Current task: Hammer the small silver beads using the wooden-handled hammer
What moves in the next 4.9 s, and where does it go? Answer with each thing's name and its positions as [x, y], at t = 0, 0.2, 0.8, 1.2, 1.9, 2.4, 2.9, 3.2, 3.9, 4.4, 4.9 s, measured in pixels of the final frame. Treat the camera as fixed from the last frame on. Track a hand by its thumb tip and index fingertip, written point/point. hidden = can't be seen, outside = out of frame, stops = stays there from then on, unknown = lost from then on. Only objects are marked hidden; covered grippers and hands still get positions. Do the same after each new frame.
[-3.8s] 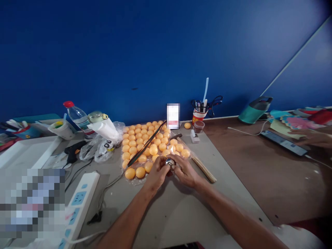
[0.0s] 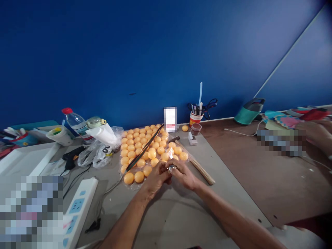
left hand: [175, 171]/[170, 169] [174, 172]/[170, 169] [176, 172]/[173, 163] [174, 169]/[174, 163] [172, 167]/[168, 163] [171, 167]/[169, 162] [173, 168]/[169, 165] [173, 168]/[169, 165] [170, 166]/[167, 159] stops
right hand: [169, 170]/[168, 171] [171, 170]/[169, 171] [173, 164]/[166, 157] [172, 168]/[169, 163] [169, 166]/[165, 162] [171, 166]/[163, 161] [170, 166]/[165, 167] [172, 166]/[168, 162] [174, 162]/[167, 156] [171, 162]/[166, 157] [174, 158]/[167, 158]

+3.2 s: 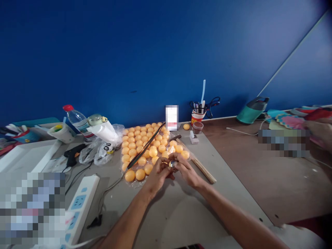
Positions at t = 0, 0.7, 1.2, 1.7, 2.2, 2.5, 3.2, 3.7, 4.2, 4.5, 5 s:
left hand: [174, 166]/[170, 163] [171, 164]/[168, 158] [172, 164]/[169, 158] [172, 165]/[169, 159] [172, 168]/[171, 157] [173, 169]/[173, 158] [170, 165]/[170, 159] [169, 164]/[170, 156] [169, 165]/[168, 153] stops
right hand: [173, 164]/[169, 161] [175, 161]/[169, 154] [172, 160]/[168, 155] [175, 157]/[168, 156] [174, 155]/[169, 160] [172, 156]/[169, 161] [172, 161]/[165, 159] [171, 163]/[165, 158] stops

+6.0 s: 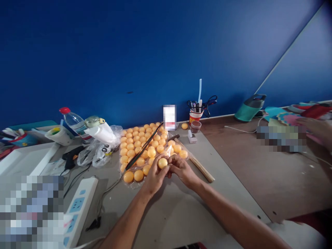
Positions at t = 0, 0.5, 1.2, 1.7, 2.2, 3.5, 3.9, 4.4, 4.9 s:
orange ping-pong ball with silver studs: [163, 163] [162, 164] [159, 168] [157, 168] [157, 169] [159, 170] [160, 171] [158, 166] [161, 169]
left hand: [168, 165]/[167, 156] [167, 166]/[166, 158] [162, 168]/[165, 168] [162, 166]/[164, 168] [161, 163]/[162, 171] [162, 167]/[164, 168] [163, 168]/[166, 170] [163, 166]/[163, 163] [165, 169]/[166, 166]
right hand: [166, 167]/[171, 164] [167, 166]/[168, 164] [170, 164]/[169, 166] [170, 166]/[167, 166] stops

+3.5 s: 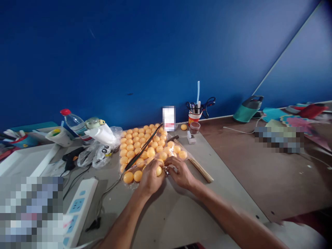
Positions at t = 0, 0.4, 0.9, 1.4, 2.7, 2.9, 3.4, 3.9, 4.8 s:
orange ping-pong ball with silver studs: [158, 170] [159, 171] [157, 167] [160, 170] [158, 166] stops
left hand: [162, 168]/[163, 168] [162, 169]/[165, 171] [162, 167]/[162, 163] [165, 169]/[165, 166] [162, 166]/[162, 161] [158, 166]/[159, 157] [163, 165]/[164, 157] [162, 165]/[163, 158] [162, 163]/[162, 159]
right hand: [170, 169]/[165, 168] [170, 169]/[165, 168] [169, 168]/[165, 168] [171, 169]/[166, 168] [170, 169]/[165, 169] [170, 170]/[165, 170] [169, 169]/[165, 168] [167, 169]/[163, 171] [163, 174]/[160, 171]

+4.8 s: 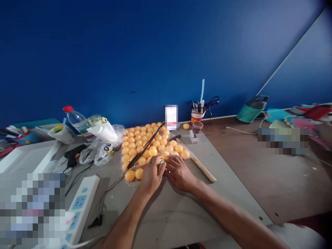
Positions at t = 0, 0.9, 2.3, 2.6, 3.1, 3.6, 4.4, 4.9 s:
orange ping-pong ball with silver studs: [160, 163] [162, 163] [168, 164] [168, 164] [168, 165] [167, 165] [168, 165] [157, 159]
left hand: [164, 162]/[164, 158] [165, 164]/[165, 156] [168, 166]/[171, 156] [169, 166]/[171, 158] [170, 168]/[170, 157] [171, 168]/[171, 158] [172, 170]/[170, 157] [160, 162]/[156, 151]
right hand: [165, 173]/[162, 170] [168, 169]/[165, 169] [171, 169]/[167, 162] [172, 169]/[166, 164] [171, 169]/[165, 165] [172, 168]/[166, 166] [173, 163]/[169, 167] [176, 162]/[166, 159]

